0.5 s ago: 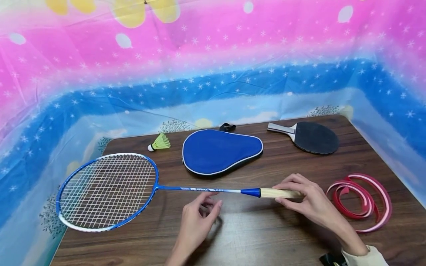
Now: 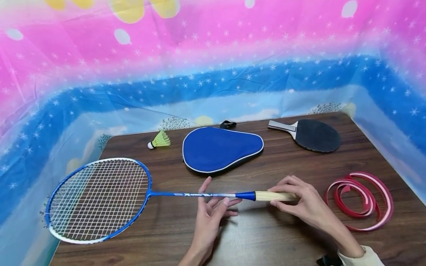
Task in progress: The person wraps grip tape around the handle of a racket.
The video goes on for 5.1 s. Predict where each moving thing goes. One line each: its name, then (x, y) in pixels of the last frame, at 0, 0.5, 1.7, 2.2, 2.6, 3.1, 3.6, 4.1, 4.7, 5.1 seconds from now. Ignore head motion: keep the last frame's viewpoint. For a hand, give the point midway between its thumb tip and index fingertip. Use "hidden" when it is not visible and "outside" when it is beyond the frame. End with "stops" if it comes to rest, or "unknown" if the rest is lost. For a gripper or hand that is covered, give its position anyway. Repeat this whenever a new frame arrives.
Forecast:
blue and white badminton racket: (180, 194) (177, 194) hidden (178, 201) stops
red grip tape: (360, 200) (360, 200) (352, 201) (347, 201) (346, 203) (345, 201) (344, 201) (337, 196) (339, 193) (343, 197)
right hand: (264, 194) (262, 197) (332, 182) (330, 180) (329, 180) (327, 178) (325, 179) (322, 173) (325, 163) (264, 192)

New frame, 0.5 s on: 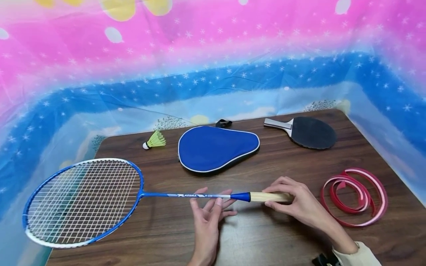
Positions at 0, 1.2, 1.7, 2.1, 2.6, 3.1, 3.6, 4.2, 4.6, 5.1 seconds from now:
blue and white badminton racket: (173, 195) hidden (174, 201) (174, 202) (173, 205) (174, 203) stops
red grip tape: (354, 197) (347, 197) (342, 198) (341, 200) (340, 199) (340, 199) (333, 194) (334, 191) (338, 194) (327, 192)
right hand: (259, 195) (327, 179) (326, 178) (324, 177) (323, 176) (321, 177) (318, 170) (321, 160) (260, 190) (243, 196)

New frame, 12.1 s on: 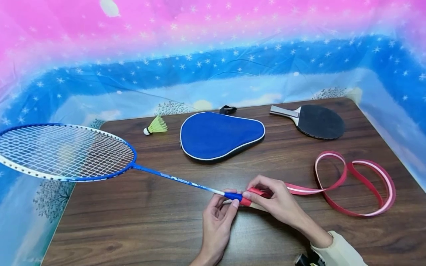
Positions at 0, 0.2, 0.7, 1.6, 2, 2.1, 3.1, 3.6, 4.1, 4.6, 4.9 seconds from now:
blue and white badminton racket: (165, 176) (164, 176) (165, 175) (160, 185) (162, 183) (161, 184) (161, 185) (158, 189) (158, 192) (161, 185) (165, 183)
left hand: (232, 192) (232, 192) (231, 193) (233, 197) (234, 197) (234, 198) (234, 197) (237, 199) (237, 202) (237, 201) (237, 198)

